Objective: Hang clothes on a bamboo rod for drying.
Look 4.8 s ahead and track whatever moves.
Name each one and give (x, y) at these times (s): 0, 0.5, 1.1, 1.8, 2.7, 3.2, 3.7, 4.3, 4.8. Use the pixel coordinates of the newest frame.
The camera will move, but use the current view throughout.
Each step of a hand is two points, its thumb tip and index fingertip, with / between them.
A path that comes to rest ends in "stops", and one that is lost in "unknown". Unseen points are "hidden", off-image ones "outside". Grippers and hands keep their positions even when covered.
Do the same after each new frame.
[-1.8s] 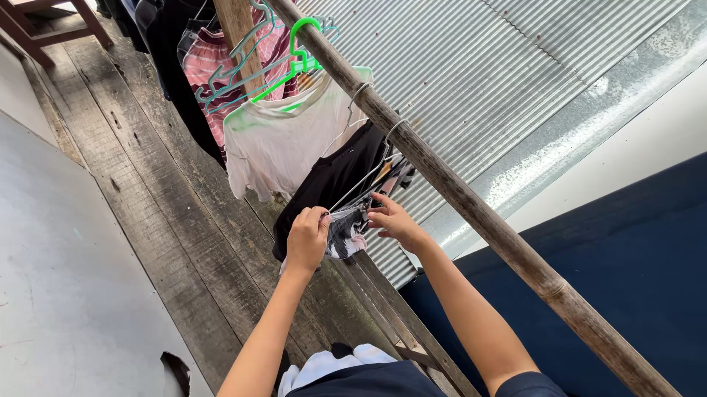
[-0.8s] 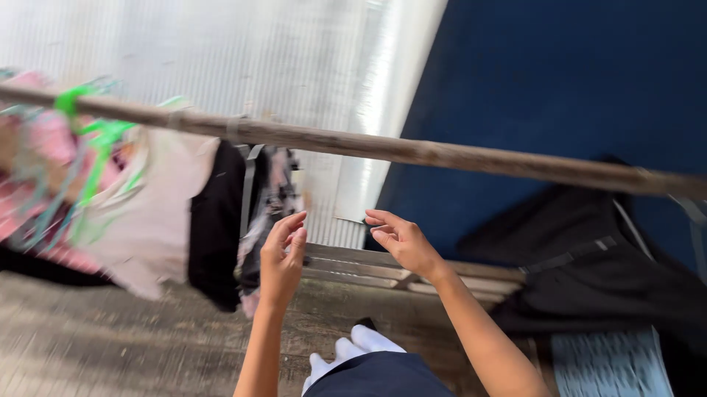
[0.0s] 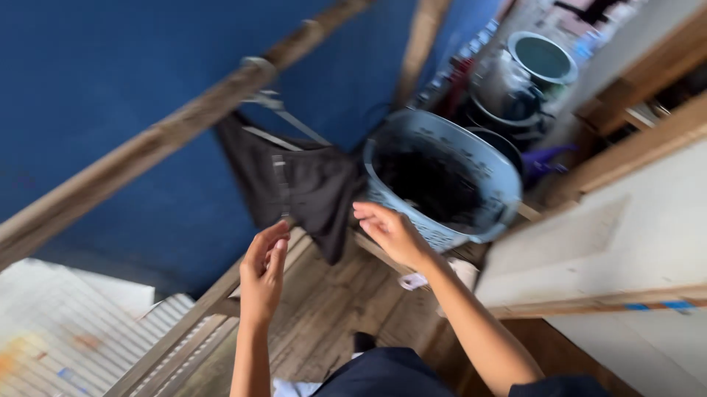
black shorts with grey waistband: (425, 185) (425, 185) (425, 185) (419, 143) (431, 130) (416, 128) (458, 91) (355, 151) (328, 201)
left hand: (282, 241)/(284, 226) (380, 173)/(381, 164) (402, 146)/(401, 138) (406, 144)/(400, 139) (419, 118)/(428, 109) (397, 91)/(399, 78) (433, 116)/(415, 99) (327, 140)/(326, 132) (278, 202)/(273, 188)
right hand: (365, 223)/(356, 204) (452, 172)/(448, 160) (460, 143)/(459, 135) (438, 139)/(434, 134) (457, 118)/(449, 118) (455, 101)/(450, 90) (476, 17)/(458, 13) (423, 81)/(398, 44) (336, 139)/(322, 139)

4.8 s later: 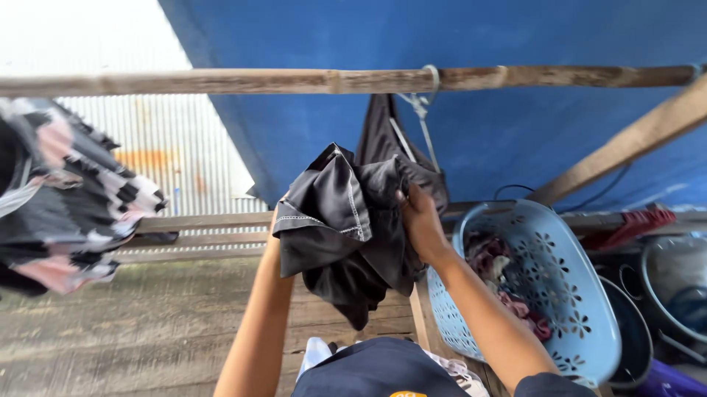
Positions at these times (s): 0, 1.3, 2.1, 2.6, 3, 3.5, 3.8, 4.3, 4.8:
black shorts with grey waistband: (348, 232) (338, 275) (259, 297) (277, 301) (262, 318) (259, 296) (263, 302) (274, 288) (261, 285)
left hand: (308, 197)/(317, 184) (327, 251)/(295, 223) (221, 281)/(188, 244) (234, 302)/(208, 274) (212, 291)/(234, 268) (205, 297)/(190, 260) (209, 280)/(200, 252) (271, 298)/(199, 285) (172, 327)/(199, 300)
right hand: (394, 192)/(386, 182) (346, 198)/(320, 205) (291, 242)/(283, 241) (268, 220)/(270, 230) (287, 281)/(264, 255) (292, 299)/(256, 262) (258, 232)/(244, 228) (250, 190)/(237, 189) (283, 168)/(266, 167)

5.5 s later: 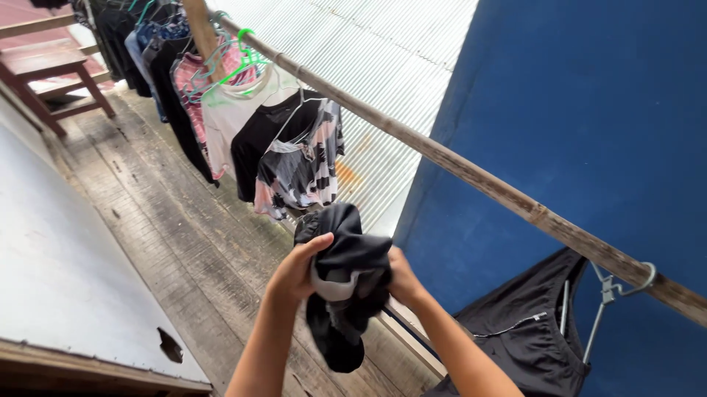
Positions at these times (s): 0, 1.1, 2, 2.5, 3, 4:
black shorts with grey waistband: (346, 278) (320, 265) (304, 244) (302, 232) (344, 182) (293, 194)
left hand: (324, 234)/(342, 238) (286, 219)/(328, 208) (272, 195)/(306, 197) (281, 184)/(313, 190) (301, 218)/(304, 210) (202, 184)/(218, 178)
right hand: (365, 259)/(356, 253) (376, 239)/(374, 228) (357, 227)/(354, 198) (318, 179)/(319, 180) (354, 114)/(350, 113) (356, 151)/(346, 150)

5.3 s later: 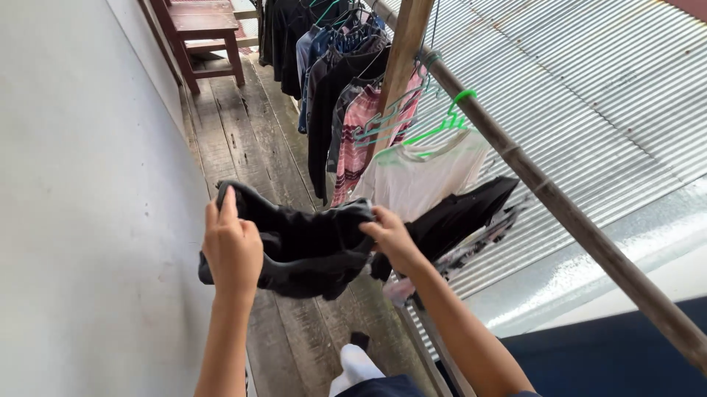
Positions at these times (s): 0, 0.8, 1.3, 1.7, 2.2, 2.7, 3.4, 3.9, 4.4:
black shorts with grey waistband: (298, 248) (309, 146) (322, 128) (326, 132) (326, 146) (316, 185) (230, 199) (287, 235) (331, 282)
grey-green plastic hanger: (387, 116) (396, 119) (399, 115) (394, 100) (379, 93) (371, 94) (320, 159) (345, 173) (402, 206)
left hand: (237, 221)/(231, 193) (295, 130)/(293, 104) (308, 112)/(309, 92) (311, 113)/(312, 94) (310, 126)/(310, 105) (292, 149)/(293, 134) (285, 175)/(282, 148) (285, 205)/(276, 187) (316, 237)/(307, 223)
right hand: (363, 223)/(360, 215) (388, 130)/(396, 128) (395, 126)/(402, 127) (392, 116)/(394, 113) (362, 115)/(364, 113) (337, 124)/(342, 124) (293, 163)/(298, 167) (315, 177)/(313, 176) (381, 248)/(368, 237)

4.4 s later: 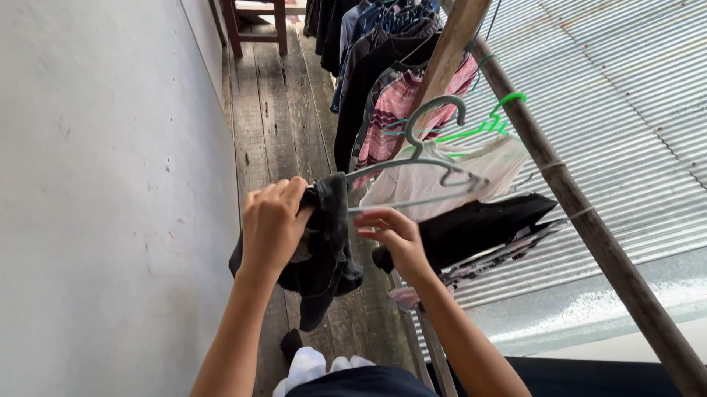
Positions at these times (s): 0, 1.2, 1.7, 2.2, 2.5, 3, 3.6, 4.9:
black shorts with grey waistband: (318, 251) (320, 266) (330, 269) (325, 269) (328, 282) (353, 320) (418, 344) (384, 365)
grey-green plastic hanger: (403, 182) (341, 217) (347, 226) (341, 233) (351, 239) (400, 284) (439, 295) (394, 349)
left hand: (312, 203)/(304, 186) (232, 277)/(218, 265) (227, 281)/(220, 263) (216, 288)/(210, 285) (215, 298)/(210, 301) (264, 349)/(279, 320) outside/(349, 387) outside
right hand: (379, 228)/(368, 214) (413, 255)/(425, 215) (436, 249)/(440, 212) (414, 247)/(422, 210) (422, 269)/(422, 241) (464, 336)/(475, 324) (538, 389)/(568, 390) outside/(533, 338)

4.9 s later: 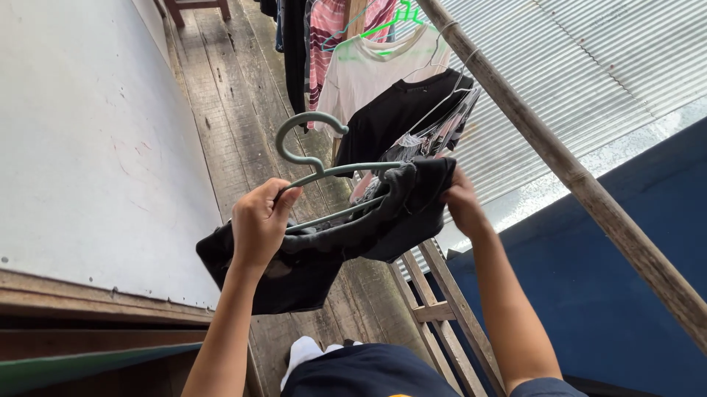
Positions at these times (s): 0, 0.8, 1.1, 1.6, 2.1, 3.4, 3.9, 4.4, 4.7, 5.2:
black shorts with grey waistband: (337, 234) (369, 225) (397, 234) (443, 184) (433, 161) (442, 177) (442, 177) hidden hidden hidden
grey-green plastic hanger: (329, 190) (354, 194) (393, 194) (448, 151) (446, 145) (469, 149) (469, 149) hidden hidden hidden
left hand: (301, 188)/(296, 197) (316, 195)/(315, 199) (365, 182)/(365, 191) (437, 144)/(436, 153) (443, 131)/(445, 138) (474, 160)/(480, 148) (590, 313)/(609, 313) outside outside outside
right hand: (440, 195)/(432, 161) (435, 212)/(430, 219) (463, 204)/(455, 205) (498, 156)/(491, 155) (462, 158)/(463, 152) (503, 193)/(500, 184) (603, 372)/(617, 362) outside outside outside

